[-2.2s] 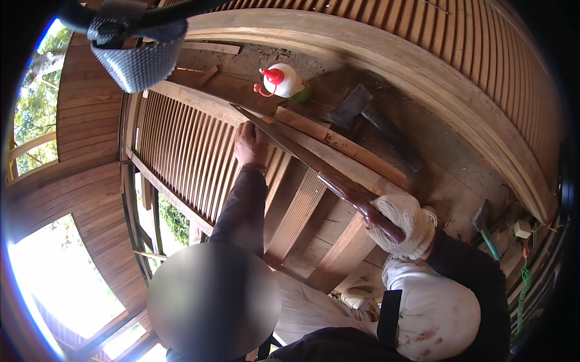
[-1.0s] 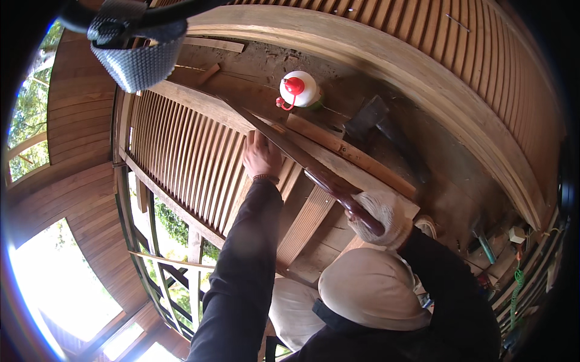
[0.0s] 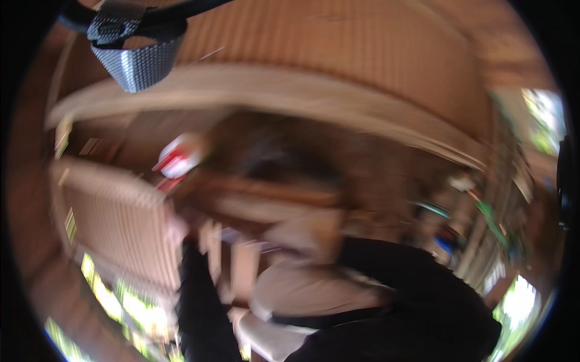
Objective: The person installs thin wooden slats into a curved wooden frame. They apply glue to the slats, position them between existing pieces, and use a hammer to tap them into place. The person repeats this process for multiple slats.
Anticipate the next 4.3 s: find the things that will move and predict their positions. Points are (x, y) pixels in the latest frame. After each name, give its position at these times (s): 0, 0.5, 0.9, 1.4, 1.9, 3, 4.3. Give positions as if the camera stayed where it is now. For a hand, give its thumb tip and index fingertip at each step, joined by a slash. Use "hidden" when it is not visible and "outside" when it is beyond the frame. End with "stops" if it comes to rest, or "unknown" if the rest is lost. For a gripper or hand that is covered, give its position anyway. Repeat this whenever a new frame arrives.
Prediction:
hand saw with brown handle: (227, 232) (208, 228) (203, 218) (224, 218) (220, 219) (208, 213) (230, 218)
left hand: (178, 204)/(170, 196) (173, 206)/(167, 206) (188, 202)/(179, 200) (189, 204)/(180, 201) stops
right hand: (278, 254)/(274, 243) (253, 246)/(258, 242) (266, 248)/(270, 241) (282, 254)/(280, 247) (282, 252)/(279, 244) (281, 248)/(280, 243) (287, 250)/(287, 245)

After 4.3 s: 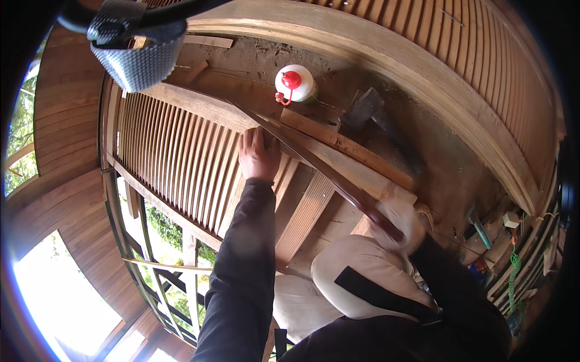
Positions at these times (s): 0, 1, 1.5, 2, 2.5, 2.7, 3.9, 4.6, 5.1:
hand saw with brown handle: (317, 165) (325, 172) (300, 149) (338, 179) (323, 170) (336, 179) (314, 146) (467, 199) hidden
bundle of thin wooden slats: (234, 201) (232, 201) (234, 197) (233, 199) (230, 197) (233, 197) (234, 188) (237, 271) (250, 356)
left hand: (274, 141)/(263, 129) (274, 141)/(263, 129) (276, 137)/(264, 125) (274, 139)/(262, 129) (272, 136)/(260, 125) (273, 139)/(261, 127) (270, 127)/(259, 117) (257, 123)/(240, 115) (164, 350)/(160, 340)
right hand: (362, 218)/(364, 213) (365, 226)/(364, 213) (361, 215)/(356, 209) (376, 234)/(382, 234) (376, 232)/(379, 230) (380, 240)/(383, 238) (363, 203)/(363, 198) (463, 257)/(469, 255) (472, 197)/(477, 192)

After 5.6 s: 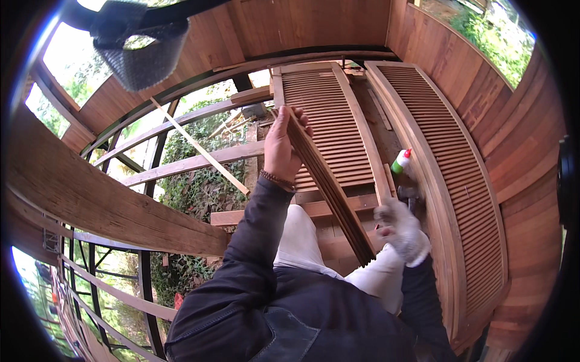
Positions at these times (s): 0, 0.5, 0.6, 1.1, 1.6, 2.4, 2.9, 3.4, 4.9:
bundle of thin wooden slats: (328, 188) (330, 186) (331, 185) (335, 188) (325, 179) (317, 186) (335, 188) (462, 184) (451, 204)
left hand: (278, 109)/(292, 111) (311, 140)/(327, 139) (314, 142)/(332, 140) (322, 148)/(337, 147) (302, 134)/(310, 131) (260, 131)/(292, 128) (336, 170)/(340, 166) (289, 225)/(285, 212) (292, 225)/(272, 207)
right hand: (381, 231)/(386, 206) (341, 252)/(340, 242) (341, 253)/(340, 242) (340, 258)/(340, 247) (343, 243)/(353, 231) (345, 243)/(351, 231) (345, 251)/(340, 235) (441, 224)/(440, 216) (369, 198)/(373, 183)

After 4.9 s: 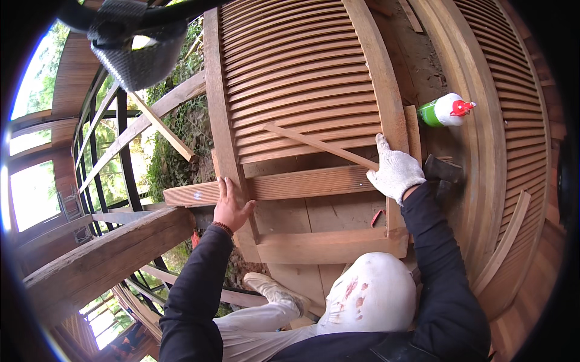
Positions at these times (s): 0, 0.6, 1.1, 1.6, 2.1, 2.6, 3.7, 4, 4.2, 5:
single thin wooden slat: (322, 146) (353, 111) (263, 196) (219, 194) (243, 188) (315, 169) (314, 159) (314, 157) (311, 156) (317, 153)
left hand: (254, 202)/(225, 177) (258, 204)/(233, 175) (266, 205)/(262, 189) (209, 189)/(213, 179) (247, 205)/(246, 196) (339, 181)/(339, 167) (334, 162)/(341, 147) (333, 159)/(339, 144) (330, 156)/(335, 143) (318, 157)/(328, 143)
right hand: (373, 171)/(386, 136) (390, 185)/(385, 177) (290, 233)/(290, 229) (411, 118)/(411, 113) (423, 108)/(421, 101) (394, 182)/(391, 181) (389, 155)/(385, 160) (388, 154)/(385, 159) (381, 151)/(379, 156) (397, 156)/(397, 144)

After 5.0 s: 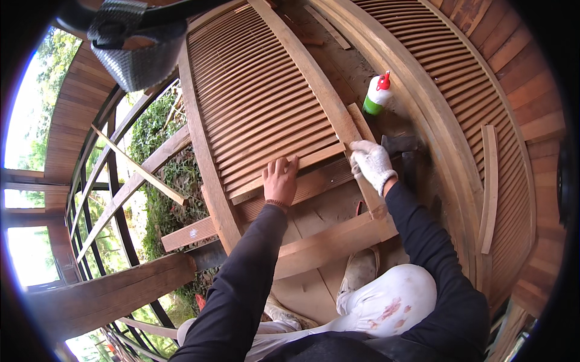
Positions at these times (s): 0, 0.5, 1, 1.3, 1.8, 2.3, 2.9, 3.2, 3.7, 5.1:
white and green glue bottle with red nozzle: (377, 94) (390, 89) (330, 198) (275, 240) (328, 260) (310, 238) (377, 198) (378, 191) (340, 207) (351, 193)
single thin wooden slat: (289, 169) (314, 170) (207, 206) (286, 229) (262, 222) (249, 216) (243, 211) (257, 214) (262, 217) (257, 226)
left hand: (291, 173)/(296, 158) (306, 190)/(304, 172) (202, 190)/(200, 184) (278, 204)/(290, 199) (247, 207)/(255, 199) (224, 209)/(228, 201) (217, 201)/(222, 197) (229, 204)/(231, 201) (230, 210)/(236, 204) (217, 212)/(232, 216)
right hand: (357, 151)/(355, 142) (374, 101)/(385, 88) (344, 202)/(345, 177) (314, 229)/(300, 195) (364, 212)/(368, 141) (359, 205)/(366, 133) (320, 220)/(338, 157) (330, 205)/(340, 150) (349, 191)/(358, 153) (368, 169)/(360, 145)

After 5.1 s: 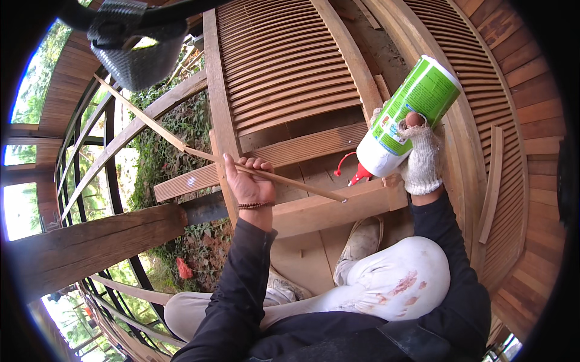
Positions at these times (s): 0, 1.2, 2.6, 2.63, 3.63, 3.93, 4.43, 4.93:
white and green glue bottle with red nozzle: (408, 119) (391, 123) (456, 87) (457, 87) (452, 89) (452, 90) (429, 86) (415, 81)
single thin wooden slat: (266, 175) (259, 180) (315, 172) (315, 171) (328, 193) (326, 192) (285, 154) (307, 164)
left hand: (225, 155)/(241, 160) (214, 155)/(229, 167) (331, 176)/(310, 176) (331, 177)/(310, 177) (323, 170)/(347, 203) (320, 169)/(345, 203) (298, 155)/(284, 142) (323, 171)/(323, 148)
right hand: (405, 119)/(393, 102) (394, 114)/(384, 105) (461, 89)/(459, 64) (463, 90)/(460, 64) (454, 87)/(450, 68) (448, 90)/(452, 70) (419, 80)/(419, 72) (397, 92)/(398, 87)

